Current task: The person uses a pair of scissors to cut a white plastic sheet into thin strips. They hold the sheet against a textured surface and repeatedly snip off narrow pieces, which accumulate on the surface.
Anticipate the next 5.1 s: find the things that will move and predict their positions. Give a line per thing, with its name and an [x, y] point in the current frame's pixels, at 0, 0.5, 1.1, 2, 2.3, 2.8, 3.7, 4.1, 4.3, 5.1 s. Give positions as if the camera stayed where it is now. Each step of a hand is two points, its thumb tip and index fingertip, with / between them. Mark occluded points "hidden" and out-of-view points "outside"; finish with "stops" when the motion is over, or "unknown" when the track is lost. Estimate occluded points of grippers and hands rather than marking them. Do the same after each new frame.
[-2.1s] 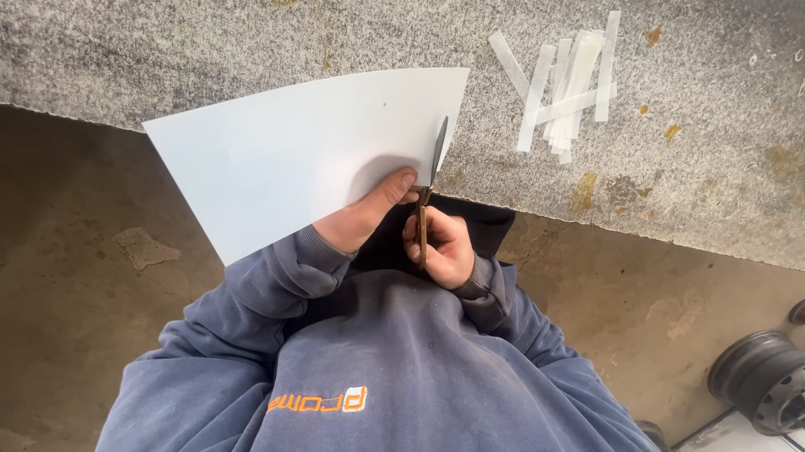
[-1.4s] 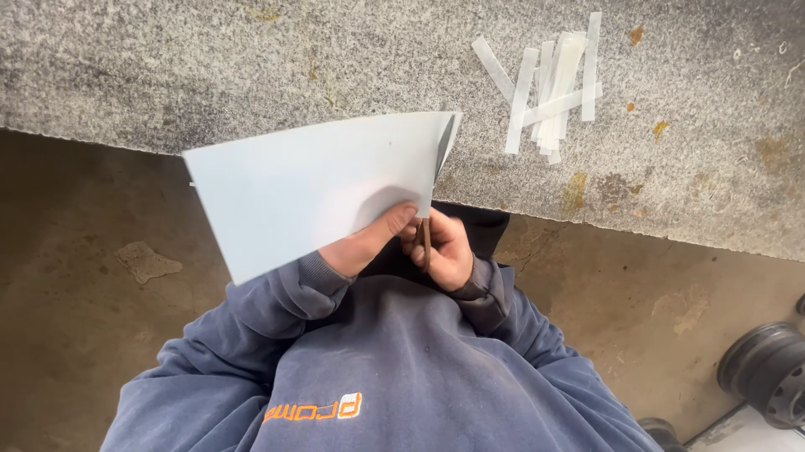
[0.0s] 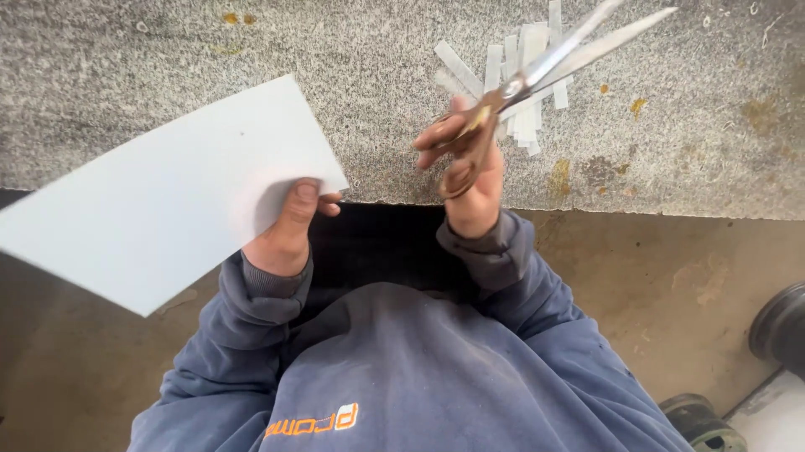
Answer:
white plastic sheet: [176, 195] [213, 170] [243, 169] [251, 175] [254, 179] [259, 189] [282, 201] [264, 248] [211, 256] [286, 214]
brass-handled scissors: [506, 98] [390, 218] [389, 204] [391, 203] [391, 202] [394, 199] [401, 191] [404, 162] [433, 116] [438, 133]
left hand: [306, 182]/[313, 171] [343, 171]/[358, 178] [360, 167]/[376, 193] [360, 171]/[373, 189] [360, 176]/[370, 183] [367, 188]/[377, 187] [382, 203]/[391, 209] [366, 227]/[371, 220] [338, 236]/[337, 230] [367, 238]/[371, 202]
right hand: [461, 171]/[440, 134] [383, 279]/[385, 245] [387, 270]/[386, 240] [384, 261]/[390, 247] [384, 258]/[390, 248] [386, 257]/[391, 246] [387, 246]/[393, 242] [396, 236]/[386, 222] [424, 210]/[377, 172] [395, 203]/[399, 195]

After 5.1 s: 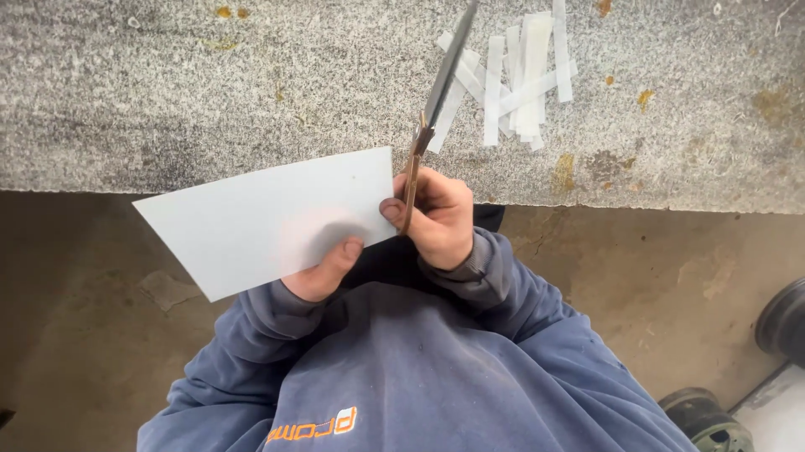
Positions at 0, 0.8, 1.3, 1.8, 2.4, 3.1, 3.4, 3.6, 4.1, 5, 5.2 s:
white plastic sheet: [274, 220] [239, 165] [250, 167] [228, 166] [237, 174] [235, 178] [243, 179] [257, 184] [276, 195] [254, 251] [234, 268]
brass-handled scissors: [425, 132] [379, 206] [380, 205] [380, 204] [380, 202] [392, 203] [391, 203] [393, 203] [398, 199] [370, 203] [350, 204]
left hand: [358, 241]/[361, 204] [333, 176]/[345, 162] [334, 173]/[355, 168] [323, 172]/[345, 164] [324, 174]/[343, 164] [327, 178]/[344, 169] [334, 182]/[355, 174] [339, 186]/[364, 178] [350, 197]/[372, 190] [322, 239]/[343, 227] [297, 250]/[315, 230]
right hand: [385, 204]/[389, 196] [377, 277]/[376, 238] [378, 275]/[377, 236] [382, 275]/[375, 235] [382, 272]/[379, 235] [384, 260]/[390, 247] [383, 259]/[390, 249] [385, 260]/[390, 246] [387, 254]/[390, 242] [370, 260]/[355, 235] [359, 261]/[363, 250]

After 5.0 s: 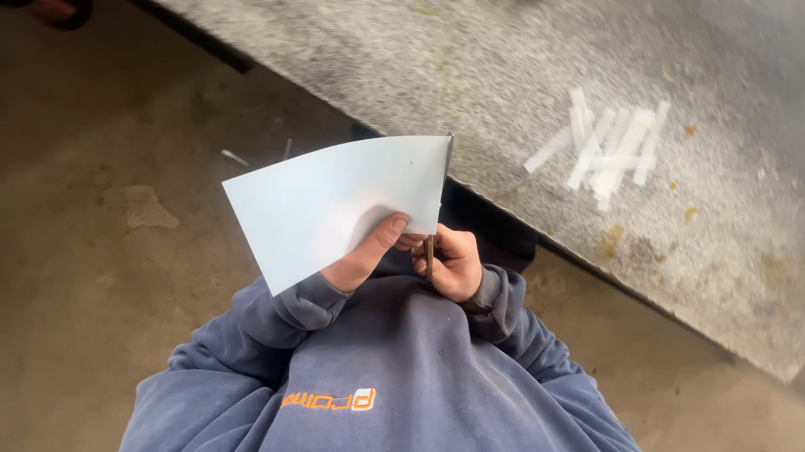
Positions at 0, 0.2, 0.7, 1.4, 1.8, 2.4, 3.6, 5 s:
white plastic sheet: [337, 203] [308, 211] [264, 174] [199, 125] [357, 139] [372, 153] [364, 157] [338, 130]
brass-handled scissors: [438, 211] [415, 205] [516, 189] [409, 195] [436, 223] [440, 224] [438, 222] [429, 223]
left hand: [402, 219]/[419, 218] [373, 219]/[390, 211] [339, 190]/[350, 180] [325, 169]/[344, 174] [426, 178]/[433, 185] [439, 184]/[445, 185] [431, 197]/[434, 196] [421, 177]/[422, 190]
right hand: [416, 259]/[409, 232] [401, 257]/[406, 249] [490, 242]/[452, 214] [404, 265]/[380, 235] [420, 280]/[416, 251] [425, 279]/[421, 252] [410, 266]/[418, 262] [414, 277]/[414, 261]

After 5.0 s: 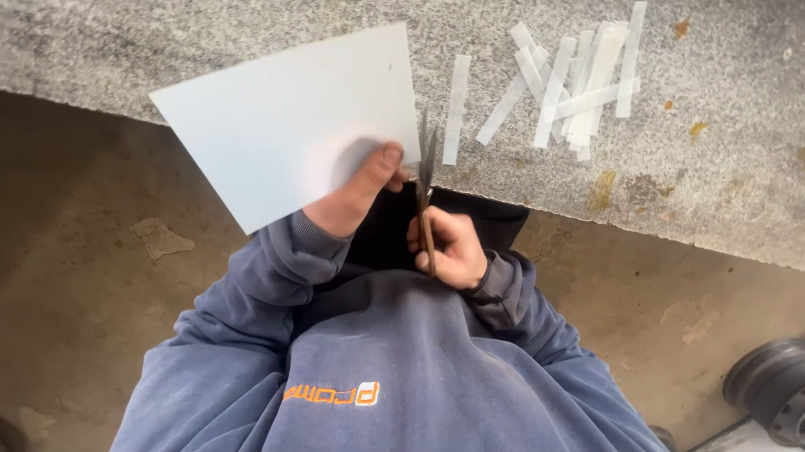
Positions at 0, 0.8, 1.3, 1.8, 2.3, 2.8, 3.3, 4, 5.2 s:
white plastic sheet: [296, 122] [328, 136] [327, 140] [329, 142] [348, 159] [349, 178] [348, 179] [318, 216] [343, 133]
brass-handled scissors: [424, 195] [419, 199] [420, 201] [423, 197] [433, 194] [436, 192] [448, 172] [448, 156] [419, 202]
left hand: [396, 153]/[404, 164] [410, 152]/[416, 176] [411, 155]/[412, 187] [414, 158]/[411, 187] [426, 177]/[429, 194] [427, 189]/[427, 171] [426, 201]/[436, 211] [409, 243]/[417, 211] [403, 156]/[408, 180]
right hand: [417, 255]/[417, 236] [409, 262]/[411, 237] [405, 261]/[412, 241] [407, 249]/[415, 241] [411, 246]/[418, 235] [412, 243]/[416, 232] [419, 229]/[415, 213] [415, 226]/[414, 216] [406, 263]/[412, 234]

